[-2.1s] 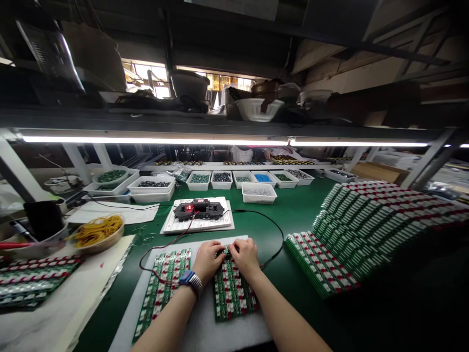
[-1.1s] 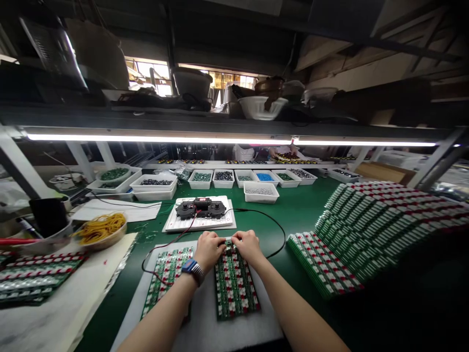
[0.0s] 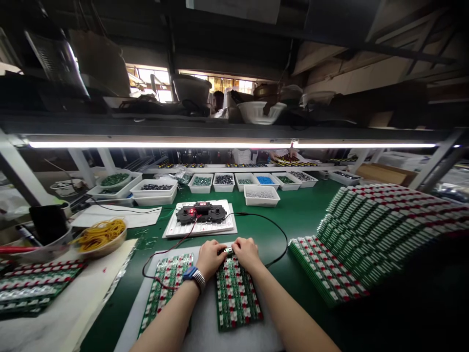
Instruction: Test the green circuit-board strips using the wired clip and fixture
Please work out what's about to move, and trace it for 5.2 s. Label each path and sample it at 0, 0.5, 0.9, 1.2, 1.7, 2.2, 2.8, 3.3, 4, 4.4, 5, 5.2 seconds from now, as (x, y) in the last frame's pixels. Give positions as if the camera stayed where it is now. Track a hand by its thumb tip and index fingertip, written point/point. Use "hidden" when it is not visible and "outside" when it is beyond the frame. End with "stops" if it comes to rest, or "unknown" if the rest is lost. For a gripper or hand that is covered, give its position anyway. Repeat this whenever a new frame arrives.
wired test clip: (229, 251) (227, 250) (228, 251) (227, 250) (229, 250) (221, 248) stops
left hand: (226, 251)/(228, 249) (225, 252)/(228, 249) (225, 252)/(227, 249) (225, 252)/(228, 248) (225, 252)/(228, 249) (217, 248)/(220, 244) (217, 253)/(219, 250) stops
right hand: (234, 244)/(233, 249) (232, 243)/(233, 250) (233, 243)/(233, 250) (234, 243)/(233, 250) (235, 244)/(233, 250) (227, 242)/(224, 246) (226, 245)/(224, 251) (222, 246)/(224, 250) (224, 245)/(224, 251) stops

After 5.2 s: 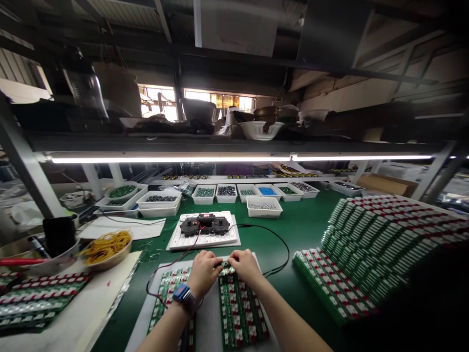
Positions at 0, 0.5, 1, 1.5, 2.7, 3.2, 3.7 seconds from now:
wired test clip: (225, 263) (225, 272) (224, 272) (221, 272) (224, 272) stops
left hand: (221, 266)/(224, 263) (221, 275)/(224, 271) (221, 275)/(224, 271) (214, 277)/(217, 260) (221, 277)/(223, 269) stops

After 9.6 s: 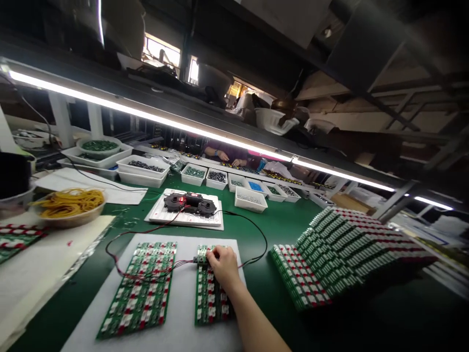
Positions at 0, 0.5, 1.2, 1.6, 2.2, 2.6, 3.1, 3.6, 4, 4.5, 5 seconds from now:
wired test clip: (202, 259) (201, 257) (204, 259) (203, 266) (203, 269) (200, 267) (202, 267) (203, 267) (204, 265) (204, 268) (203, 276)
right hand: (209, 252)/(209, 259) (210, 251)/(208, 259) (211, 253)/(208, 258) (211, 263)/(208, 265) (211, 265)/(208, 268) (206, 262)/(208, 265) (211, 260)/(209, 267) (211, 260)/(209, 266) (211, 260)/(209, 266) (211, 265)/(209, 269) (210, 274)/(209, 277)

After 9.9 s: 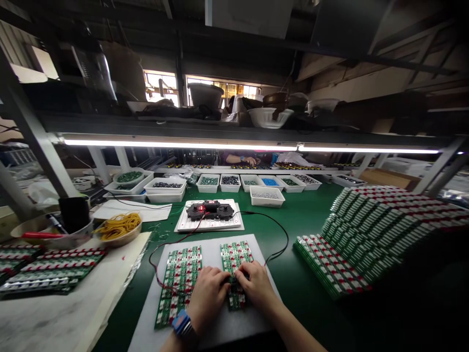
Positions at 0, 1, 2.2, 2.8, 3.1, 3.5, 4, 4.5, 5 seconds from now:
wired test clip: (232, 279) (235, 286) (234, 287) (234, 288) (235, 289) (234, 288) (238, 297) (237, 299) (234, 299)
left hand: (227, 283)/(231, 277) (229, 291)/(235, 285) (229, 294)/(234, 290) (228, 296)/(235, 288) (229, 294)/(234, 289) (229, 293)/(233, 289) (231, 307)/(237, 301) (231, 307)/(237, 303) (230, 307)/(237, 306)
right hand: (238, 270)/(238, 279) (241, 281)/(240, 286) (236, 281)/(240, 288) (238, 280)/(240, 288) (239, 281)/(240, 288) (240, 282)/(239, 287) (243, 296)/(241, 298) (242, 296)/(241, 299) (235, 294)/(241, 297)

